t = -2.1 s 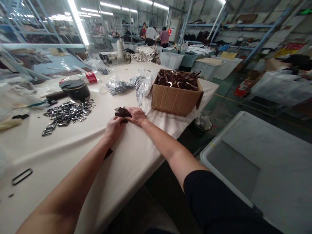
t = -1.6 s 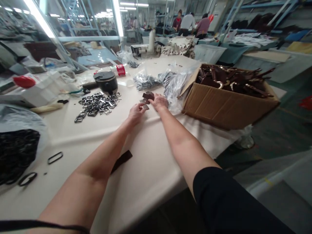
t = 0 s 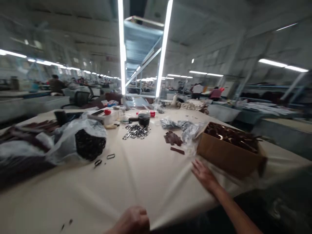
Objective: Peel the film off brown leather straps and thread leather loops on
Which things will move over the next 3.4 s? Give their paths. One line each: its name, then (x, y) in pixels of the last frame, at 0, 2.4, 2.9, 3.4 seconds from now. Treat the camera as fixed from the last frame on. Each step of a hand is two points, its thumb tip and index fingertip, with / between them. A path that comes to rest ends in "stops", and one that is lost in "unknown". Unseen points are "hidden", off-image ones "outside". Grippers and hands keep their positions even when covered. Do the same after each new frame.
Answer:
left hand: (148, 230)/outside outside unknown

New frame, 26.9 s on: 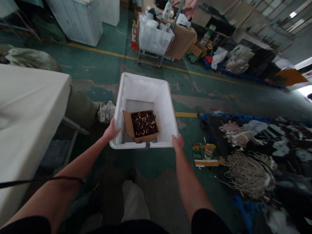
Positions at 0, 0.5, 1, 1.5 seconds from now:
cardboard box of leather pieces with metal rings: (143, 125) (149, 103) (152, 82) (149, 66)
large white plastic bin cart: (144, 110) (148, 90) (151, 76) (145, 58)
right hand: (173, 136)/(177, 136) (174, 108)/(177, 109) (175, 84)/(176, 85) (168, 65)/(168, 66)

